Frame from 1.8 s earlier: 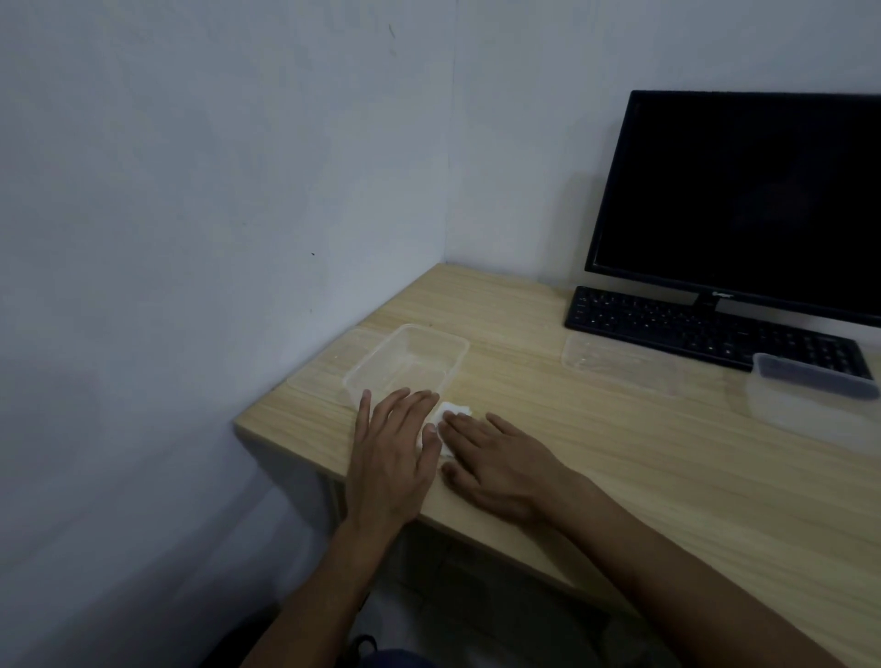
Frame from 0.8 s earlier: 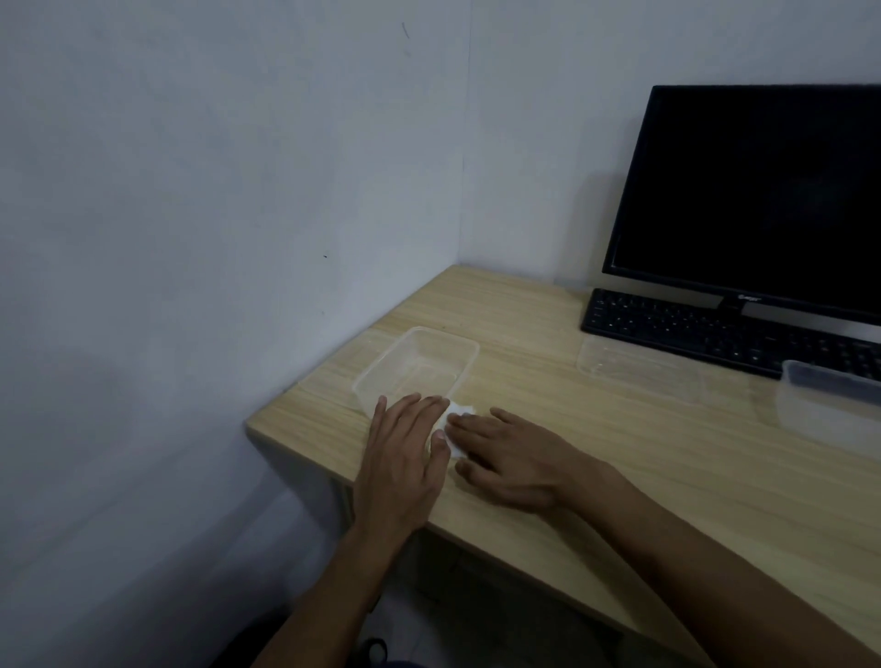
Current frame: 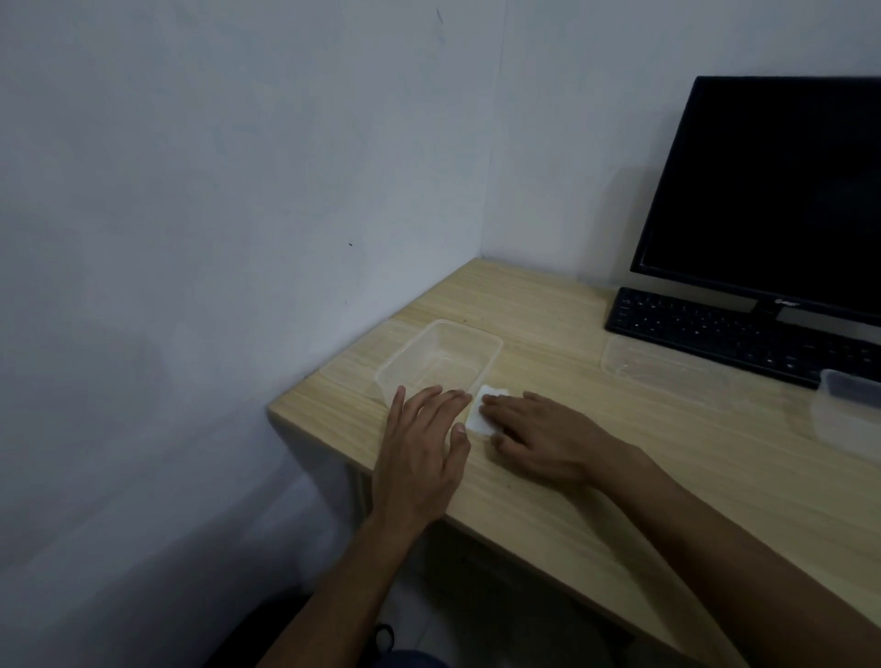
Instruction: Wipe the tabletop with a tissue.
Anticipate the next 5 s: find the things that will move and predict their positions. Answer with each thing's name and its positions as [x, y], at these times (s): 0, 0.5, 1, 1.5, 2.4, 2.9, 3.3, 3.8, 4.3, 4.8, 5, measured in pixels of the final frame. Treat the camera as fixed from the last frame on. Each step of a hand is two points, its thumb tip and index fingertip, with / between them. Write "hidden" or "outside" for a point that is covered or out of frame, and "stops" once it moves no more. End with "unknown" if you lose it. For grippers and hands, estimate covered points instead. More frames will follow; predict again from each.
white folded tissue: [489, 410] [488, 419] [501, 386] [493, 427] [568, 472] [502, 438] [650, 484] [581, 441] [518, 381] [507, 442] [520, 401]
left hand: [458, 422]/[466, 395] [457, 421]/[468, 395] [455, 422]/[468, 395] [456, 422]/[469, 395] [462, 427]/[473, 396] [474, 429]/[473, 399] stops
right hand: [489, 433]/[480, 401] [486, 444]/[476, 407] [502, 406]/[493, 378] [495, 457]/[483, 413] [588, 521]/[554, 455] [489, 471]/[483, 423] [638, 515]/[639, 465] [576, 474]/[571, 427] [508, 401]/[510, 370] [510, 474]/[497, 426] [521, 421]/[514, 390]

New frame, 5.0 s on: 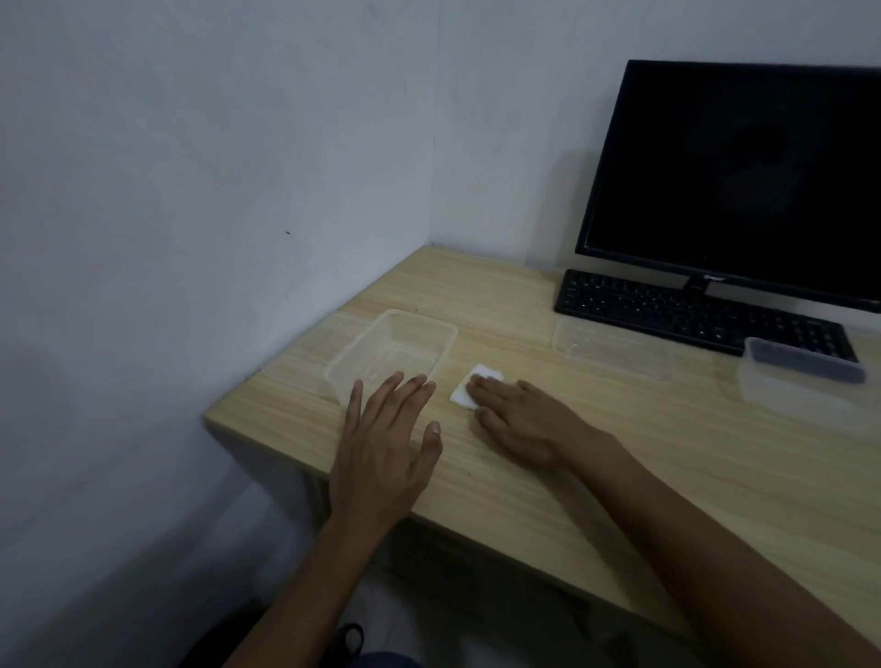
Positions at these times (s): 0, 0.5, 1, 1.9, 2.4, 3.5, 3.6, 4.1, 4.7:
white folded tissue: [476, 387] [459, 436] [485, 373] [460, 365] [447, 438] [490, 419] [503, 429] [547, 442] [643, 484]
right hand: [479, 407]/[470, 376] [452, 473]/[440, 426] [479, 390]/[475, 364] [463, 383]/[452, 356] [461, 468]/[433, 427] [467, 454]/[475, 405] [484, 465]/[489, 415] [519, 485]/[531, 425] [652, 536]/[617, 457]

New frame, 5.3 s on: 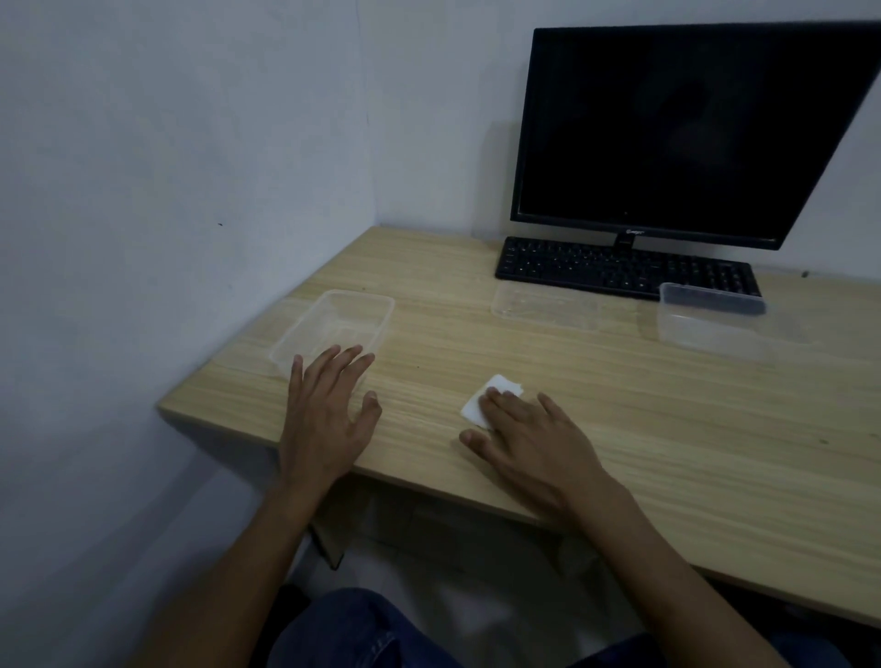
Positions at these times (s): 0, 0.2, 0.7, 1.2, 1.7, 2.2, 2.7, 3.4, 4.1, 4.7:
white folded tissue: [491, 401] [543, 424] [513, 418] [565, 396] [444, 358] [436, 343] [409, 371] [393, 370] [400, 350] [396, 362]
right hand: [468, 433]/[480, 387] [541, 463]/[529, 405] [501, 451]/[499, 402] [538, 420]/[548, 384] [422, 387]/[438, 347] [420, 369]/[431, 334] [415, 396]/[403, 364] [398, 390]/[386, 363] [400, 365]/[391, 345] [396, 379]/[388, 355]

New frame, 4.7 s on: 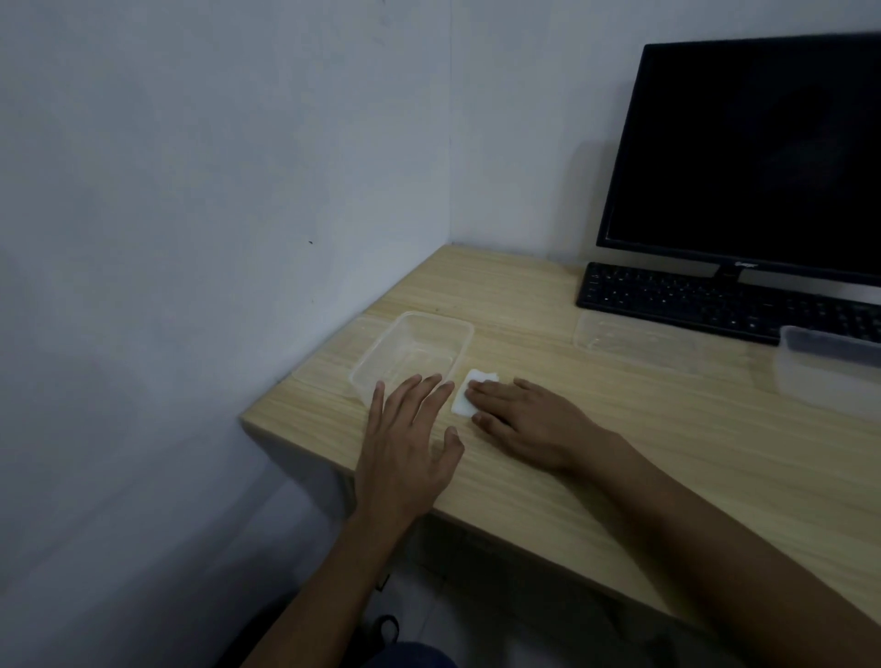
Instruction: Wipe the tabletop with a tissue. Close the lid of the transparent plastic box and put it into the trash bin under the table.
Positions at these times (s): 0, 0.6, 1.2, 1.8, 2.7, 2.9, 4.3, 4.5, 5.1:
white folded tissue: [475, 394] [482, 381] [473, 374] [455, 416] [458, 423] stops
transparent plastic box: [412, 358] [412, 358] [412, 358] [412, 358] [412, 358] [412, 358] [494, 347] [491, 354] [493, 355]
left hand: [451, 428]/[448, 385] [452, 428]/[449, 387] [452, 430]/[450, 390] [454, 426]/[450, 389] [433, 408]/[427, 384] [431, 407]/[430, 391] [360, 381]/[360, 372] [366, 381]/[362, 377] [347, 373]/[349, 374]
right hand: [476, 413]/[465, 385] [484, 399]/[474, 372] [479, 385]/[462, 369] [457, 434]/[441, 414] [501, 413]/[490, 395] [502, 412]/[497, 414] [518, 374]/[560, 325] [512, 383]/[556, 330] [520, 381]/[556, 333]

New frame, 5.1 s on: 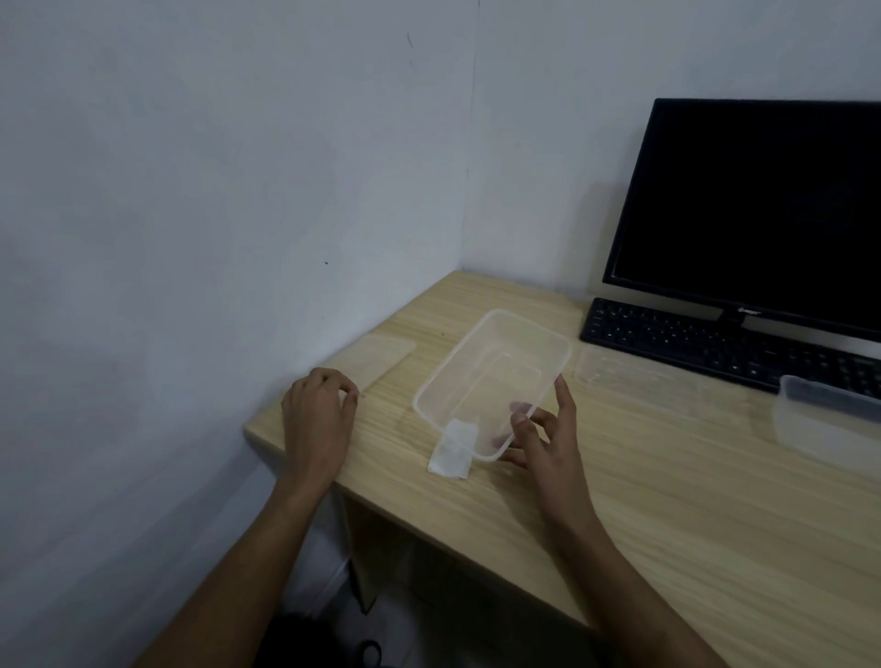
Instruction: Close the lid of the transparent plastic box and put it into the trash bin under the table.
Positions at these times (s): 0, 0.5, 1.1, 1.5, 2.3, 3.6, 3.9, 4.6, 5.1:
transparent plastic box: [493, 384] [515, 376] [568, 414] [633, 424] [750, 480] [824, 504] [847, 519] outside outside
transparent plastic lid: [363, 365] [392, 345] [605, 354] [725, 433] outside outside outside outside outside
left hand: [351, 391]/[352, 392] [327, 344]/[335, 341] [447, 366]/[452, 367] [535, 429]/[543, 425] [672, 501]/[666, 484] [782, 532]/[771, 479] [831, 575]/[774, 485] outside/[807, 488] outside
right hand: [516, 412]/[555, 368] [536, 408]/[580, 368] [613, 460]/[651, 402] [712, 486]/[740, 423] outside/[859, 475] outside outside outside outside

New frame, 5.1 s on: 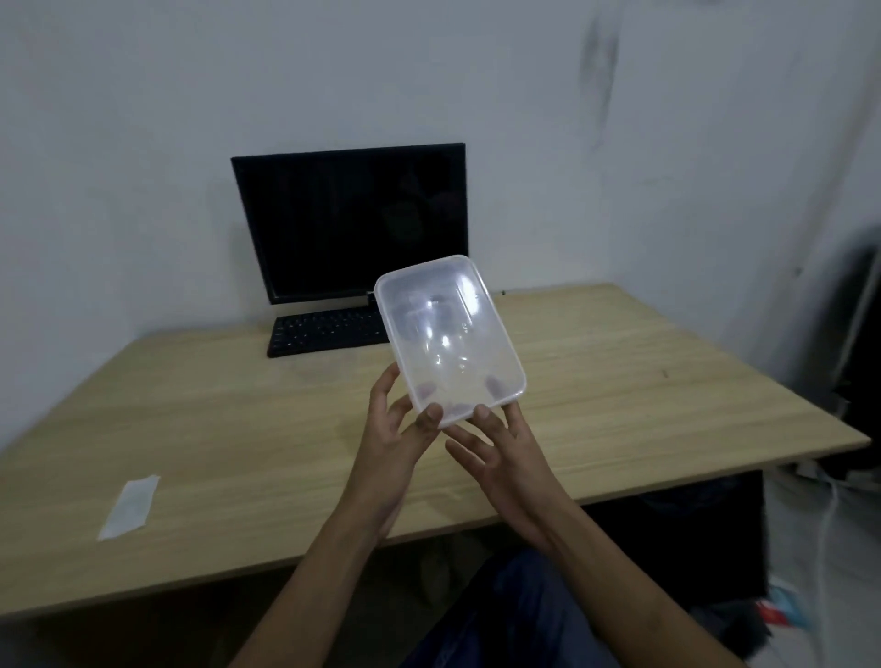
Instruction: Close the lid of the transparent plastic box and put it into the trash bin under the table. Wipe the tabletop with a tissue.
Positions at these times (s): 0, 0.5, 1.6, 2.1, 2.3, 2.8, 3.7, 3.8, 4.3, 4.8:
transparent plastic box: [449, 340] [655, 368] [798, 576] [773, 566] [749, 557] [734, 547] hidden hidden hidden hidden
transparent plastic lid: [449, 337] [655, 365] [799, 573] [765, 577] [743, 568] [729, 553] hidden hidden hidden hidden
left hand: [452, 407]/[408, 360] [634, 445]/[610, 397] [668, 638]/[656, 619] outside/[681, 664] [703, 647]/[704, 642] [716, 623]/[720, 616] [682, 506]/[684, 488] [643, 476]/[647, 462] [411, 446]/[417, 430] [205, 493]/[183, 466]
right hand: [470, 410]/[474, 376] [680, 434]/[680, 414] [877, 641]/outside [815, 606]/[838, 559] [790, 592]/[788, 536] [763, 557]/[736, 515] [692, 455]/[684, 436] [656, 431]/[647, 415] [439, 421]/[421, 409] [241, 450]/[226, 455]

